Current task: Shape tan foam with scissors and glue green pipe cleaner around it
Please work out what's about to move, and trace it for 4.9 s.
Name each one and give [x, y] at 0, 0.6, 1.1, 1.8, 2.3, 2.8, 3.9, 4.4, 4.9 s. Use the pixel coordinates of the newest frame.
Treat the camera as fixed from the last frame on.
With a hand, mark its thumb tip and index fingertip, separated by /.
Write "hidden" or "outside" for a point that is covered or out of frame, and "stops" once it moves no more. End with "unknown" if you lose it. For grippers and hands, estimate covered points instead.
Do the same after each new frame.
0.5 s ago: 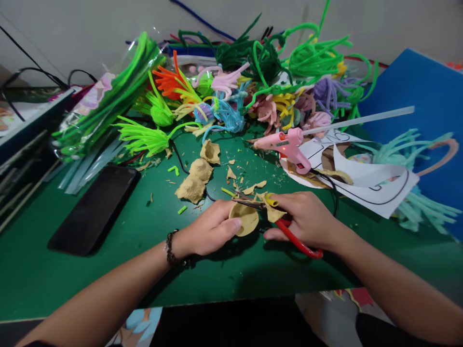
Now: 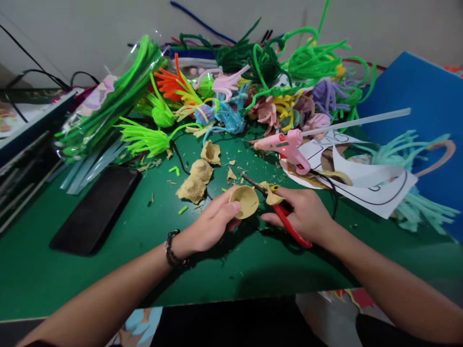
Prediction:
red and yellow scissors: [275, 203] [288, 200] [280, 202] [272, 210] stops
tan cup-shaped foam piece: [244, 201] [243, 193] [226, 195] [237, 194] [238, 197] [238, 198] [240, 197] [240, 198] [237, 195]
left hand: [243, 200]/[250, 208] [231, 199]/[246, 181] [246, 202]/[225, 185] [249, 207]/[248, 186] [240, 205]/[241, 188] [244, 205]/[242, 190] [247, 204]/[246, 193] [247, 206]/[247, 191] [243, 203]/[244, 185]
right hand: [260, 216]/[279, 212] [271, 205]/[274, 197] [262, 209]/[275, 203] [256, 229]/[270, 213] [256, 226]/[275, 216] [256, 232]/[277, 217] [254, 235]/[274, 214] [259, 230]/[279, 221] [256, 239]/[269, 211]

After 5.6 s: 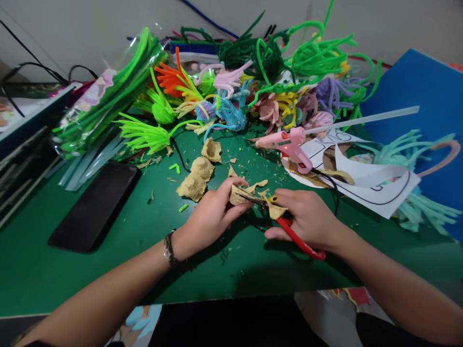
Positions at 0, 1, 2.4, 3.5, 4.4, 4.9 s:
red and yellow scissors: [276, 213] [275, 214] [277, 213] [275, 213] [281, 205] [290, 199]
left hand: [247, 204]/[247, 186] [249, 207]/[249, 192] [256, 209]/[257, 184] [251, 207]/[252, 181] [252, 192]/[251, 172] [256, 202]/[255, 182]
right hand: [262, 233]/[280, 219] [262, 237]/[279, 220] [261, 242]/[275, 219] [259, 243]/[274, 217] [265, 221]/[285, 216] [287, 219]/[289, 215]

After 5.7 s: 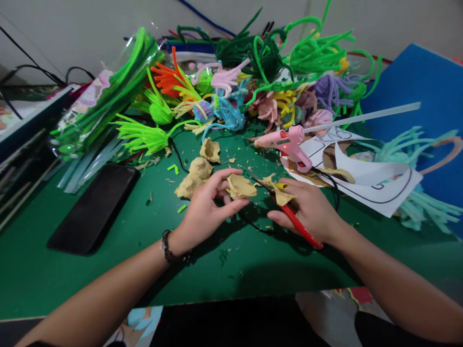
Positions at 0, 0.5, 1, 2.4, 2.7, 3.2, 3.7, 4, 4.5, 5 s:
red and yellow scissors: [282, 203] [275, 208] [273, 210] [270, 208] [273, 209] [274, 207] [277, 205] [274, 207] stops
tan cup-shaped foam piece: [240, 188] [237, 193] [237, 194] [240, 197] [242, 193] [241, 186] [241, 189] stops
left hand: [249, 201]/[242, 174] [248, 201]/[232, 184] [247, 201]/[231, 185] [248, 204]/[235, 190] [254, 202]/[243, 183] [237, 183]/[253, 173] [249, 199]/[241, 177] [250, 203]/[234, 182] [246, 199]/[237, 177] [250, 201]/[244, 177]
right hand: [263, 213]/[283, 208] [258, 227]/[271, 211] [256, 226]/[280, 218] [255, 233]/[278, 218] [258, 232]/[275, 216] [257, 226]/[277, 215] [259, 226]/[272, 209] [256, 230]/[267, 208] [259, 233]/[268, 211] [260, 238]/[268, 214]

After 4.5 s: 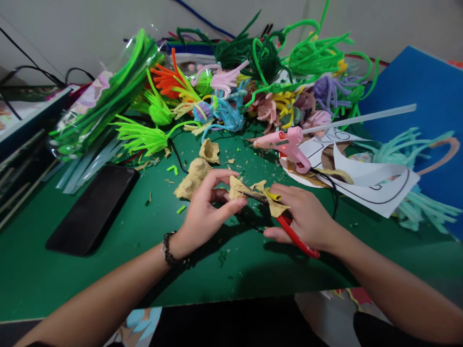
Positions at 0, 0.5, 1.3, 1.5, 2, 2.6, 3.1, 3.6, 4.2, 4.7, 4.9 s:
left hand: [245, 199]/[236, 178] [249, 201]/[243, 177] [251, 203]/[249, 178] [251, 204]/[250, 179] [251, 205]/[251, 176] [250, 202]/[249, 168] [248, 203]/[252, 164] [248, 203]/[252, 167] [241, 195]/[237, 162] [242, 201]/[248, 168] [244, 200]/[249, 170]
right hand: [258, 233]/[267, 211] [259, 239]/[267, 214] [258, 240]/[268, 214] [259, 246]/[270, 215] [265, 247]/[281, 224] [274, 242]/[277, 218] [263, 248]/[273, 218] [256, 236]/[282, 223] [266, 225]/[280, 213] [256, 236]/[268, 214] [256, 238]/[269, 217]

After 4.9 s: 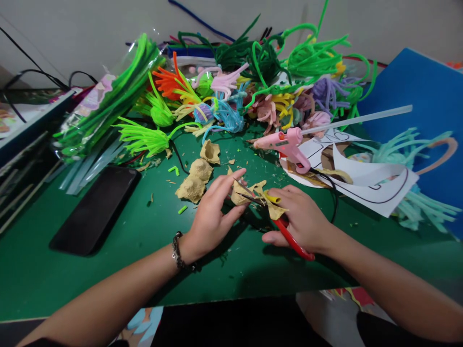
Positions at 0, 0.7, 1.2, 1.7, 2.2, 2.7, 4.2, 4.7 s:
red and yellow scissors: [272, 211] [274, 211] [282, 193] [298, 183] [290, 185] [280, 192] [266, 209] [267, 212]
tan cup-shaped foam piece: [241, 195] [241, 195] [238, 191] [241, 189] [234, 190] stops
left hand: [244, 200]/[250, 170] [244, 201]/[246, 178] [234, 197]/[244, 165] [250, 205]/[251, 172] [226, 177]/[249, 182] [223, 173]/[252, 188] [233, 186]/[241, 191] [237, 188]/[249, 184]
right hand: [257, 238]/[269, 217] [255, 226]/[282, 221] [272, 226]/[281, 217] [275, 194]/[278, 196] [275, 204]/[273, 199] [275, 220]/[261, 200] [255, 240]/[270, 214] [262, 252]/[271, 217]

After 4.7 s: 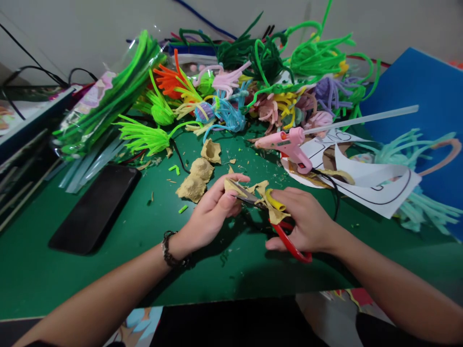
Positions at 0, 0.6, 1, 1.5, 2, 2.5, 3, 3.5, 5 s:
left hand: [239, 188]/[250, 184] [242, 192]/[248, 192] [241, 192]/[250, 192] [239, 186]/[250, 182] [247, 190]/[248, 169] [247, 190]/[251, 177] [249, 193]/[251, 178] [247, 196]/[246, 174] [248, 201]/[246, 179]
right hand: [264, 253]/[273, 218] [263, 255]/[275, 224] [262, 252]/[276, 224] [260, 233]/[280, 226] [266, 252]/[268, 211] [265, 251]/[273, 216] [264, 234]/[284, 220] [271, 252]/[269, 212] [272, 251]/[271, 211]

